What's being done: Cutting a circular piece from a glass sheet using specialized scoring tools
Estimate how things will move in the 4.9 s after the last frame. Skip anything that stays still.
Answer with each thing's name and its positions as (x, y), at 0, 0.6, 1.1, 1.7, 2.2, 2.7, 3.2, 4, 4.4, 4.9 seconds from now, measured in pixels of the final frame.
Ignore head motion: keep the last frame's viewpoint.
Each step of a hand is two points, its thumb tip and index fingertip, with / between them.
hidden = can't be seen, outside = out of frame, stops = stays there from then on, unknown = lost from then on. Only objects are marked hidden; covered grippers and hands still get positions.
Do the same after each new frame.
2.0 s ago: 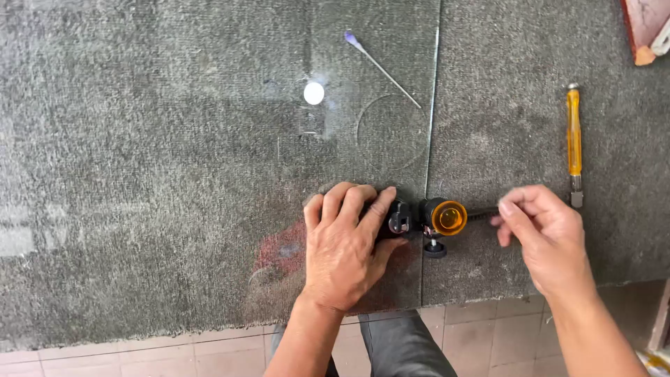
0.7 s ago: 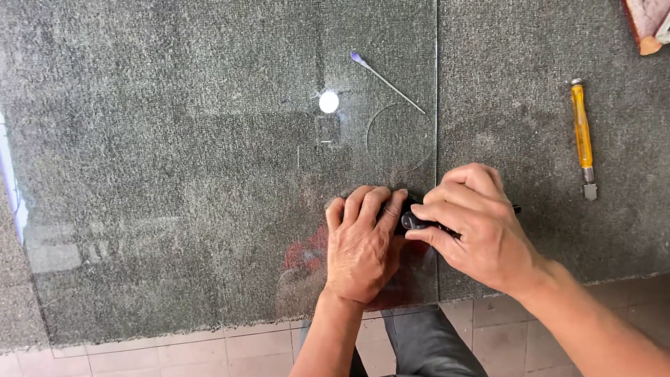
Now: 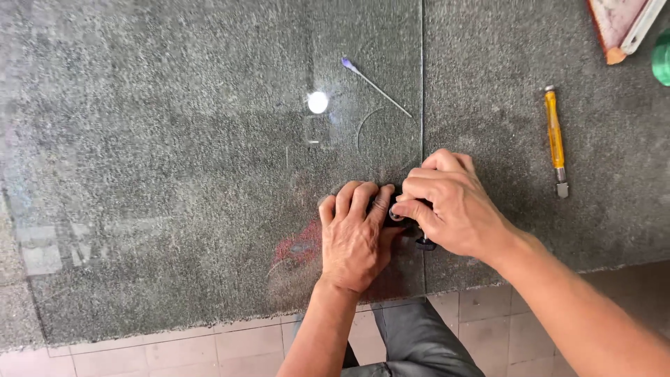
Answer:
black compass circle cutter with orange knob: (408, 216) (426, 214) (413, 187) (403, 184) (387, 191) (424, 188) (413, 247) (376, 222) (376, 218) (385, 188)
left hand: (400, 233)/(390, 187) (302, 210)/(264, 183) (228, 150)/(173, 137) (229, 151)/(171, 139) (230, 153)/(173, 140) (234, 154)/(171, 140) (241, 156)/(173, 140) (238, 161)/(162, 140) (235, 163)/(159, 141) (230, 168)/(153, 144)
right hand: (391, 208)/(415, 213) (497, 225)/(475, 235) (433, 114)/(441, 129) (402, 113)/(414, 117) (361, 136)/(376, 132) (440, 134)/(473, 105) (426, 278)/(443, 295) (338, 231)/(346, 246) (325, 224)/(334, 240) (359, 164)/(389, 125)

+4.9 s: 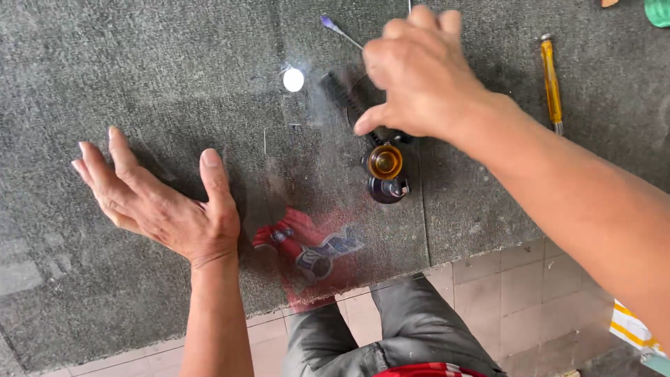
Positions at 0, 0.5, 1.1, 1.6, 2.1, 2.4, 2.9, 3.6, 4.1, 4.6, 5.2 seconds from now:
black compass circle cutter with orange knob: (384, 160) (409, 149) (405, 173) (412, 157) (236, 173) (239, 162) (237, 166) (326, 191) (422, 238) (425, 244) (429, 252)
yellow-handled glass cutter: (552, 89) (552, 89) (552, 89) (552, 89) (498, 129) (423, 194) (460, 169) (549, 126) (542, 133) stops
left hand: (209, 154)/(110, 134) (213, 152)/(113, 132) (419, 223)/(389, 171) (415, 206)/(401, 183) (266, 194)/(244, 199) (266, 186)/(245, 189) (283, 196)/(240, 187) (340, 234)/(325, 213) (414, 269)/(412, 238) (403, 265)/(402, 223) (413, 267)/(399, 224)
right hand: (354, 137)/(384, 89) (410, 126)/(455, 93) (394, 200)/(403, 167) (508, 134)/(526, 115) (507, 152)/(520, 145) (442, 208)/(440, 200) (484, 190)/(489, 183) (547, 173)/(560, 160) (469, 190)/(485, 186) (487, 219)/(487, 226) (488, 233)/(489, 236)

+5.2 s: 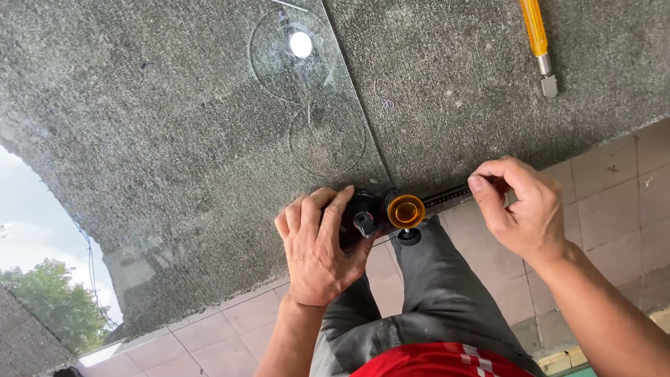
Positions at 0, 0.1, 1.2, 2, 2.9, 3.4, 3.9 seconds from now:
black compass circle cutter with orange knob: (398, 213) (399, 213) (397, 216) (399, 199) (379, 224) (389, 217) (399, 210)
left hand: (375, 234)/(351, 188) (364, 235)/(352, 190) (346, 228)/(349, 191) (375, 233)/(357, 190) (385, 239)/(370, 198) (484, 196)/(471, 178) (223, 235)/(154, 227)
right hand: (475, 176)/(478, 179) (477, 172)/(479, 176) (470, 171)/(471, 169) (469, 165)/(474, 163) (371, 240)/(382, 234) (501, 96)/(514, 91) (325, 76)/(333, 86)

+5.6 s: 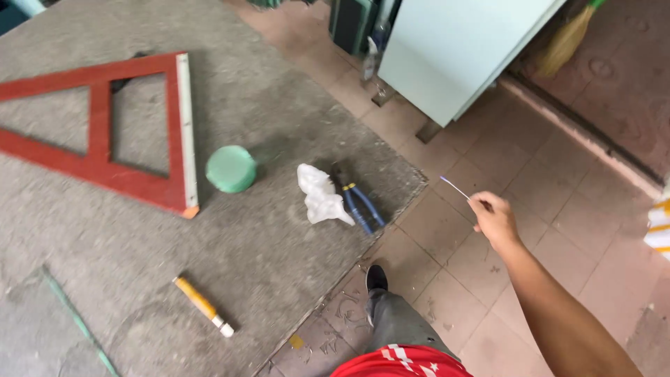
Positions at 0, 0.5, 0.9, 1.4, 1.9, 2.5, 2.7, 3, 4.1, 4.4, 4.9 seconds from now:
thin metal swab with purple tip: (463, 193) (413, 141) (392, 151) (371, 162) (329, 229) outside outside outside outside outside outside
right hand: (471, 201)/(468, 204) (418, 152)/(414, 156) (387, 165)/(390, 171) (380, 164)/(380, 169) (507, 178)/(499, 178) outside outside outside outside outside outside

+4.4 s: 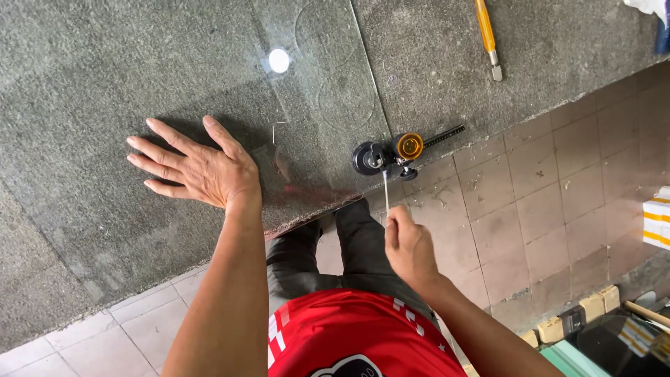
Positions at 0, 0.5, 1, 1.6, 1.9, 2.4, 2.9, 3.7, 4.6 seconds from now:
black compass circle cutter with orange knob: (402, 151) (402, 151) (402, 151) (402, 151) (402, 151) (402, 151) (402, 151) (402, 153) (357, 181)
thin metal swab with purple tip: (386, 195) (396, 185) (454, 204) (388, 129) (413, 102) (324, 3) stops
left hand: (207, 119)/(148, 122) (208, 118)/(148, 121) (206, 119)/(148, 126) (204, 119)/(150, 124) (203, 114)/(149, 120) (214, 114)/(159, 119) (222, 114)/(197, 101) (224, 118)/(197, 103) (195, 135)/(150, 122)
right hand: (394, 225)/(389, 227) (401, 209)/(398, 207) (466, 228)/(459, 231) (426, 107)/(415, 111) (451, 88)/(448, 95) (354, 9)/outside (447, 143)/(444, 130) (433, 148)/(439, 140) (352, 231)/(377, 243)

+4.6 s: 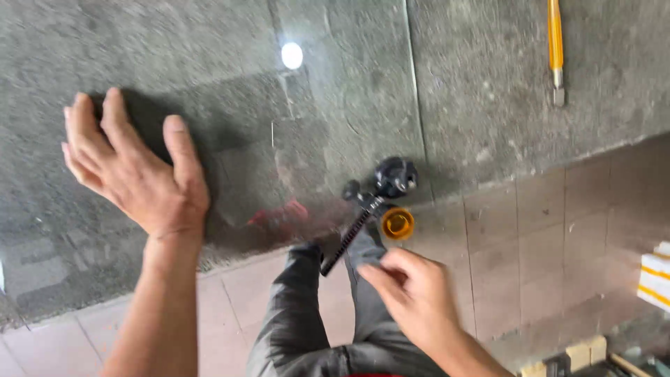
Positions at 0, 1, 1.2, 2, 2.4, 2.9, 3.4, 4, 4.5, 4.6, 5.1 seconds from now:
black compass circle cutter with orange knob: (379, 207) (360, 226) (366, 223) (370, 200) (404, 146) (436, 171) (431, 190) (428, 200) (433, 213) (437, 207) (448, 176)
left hand: (176, 119)/(116, 92) (184, 116)/(101, 88) (185, 115)/(104, 89) (183, 115)/(100, 85) (181, 115)/(100, 85) (183, 111)/(99, 80) (181, 112)/(102, 81) (278, 171)/(211, 110) (408, 201)/(396, 161) (406, 197)/(397, 155) (425, 195)/(410, 148)
right hand: (363, 270)/(394, 290) (352, 231)/(306, 169) (337, 223)/(303, 167) (338, 202)/(305, 120) (396, 127)/(441, 54) (447, 170)/(502, 143) (436, 199)/(484, 182) (475, 186)/(499, 158) (391, 190)/(396, 168) (391, 187)/(392, 163) outside

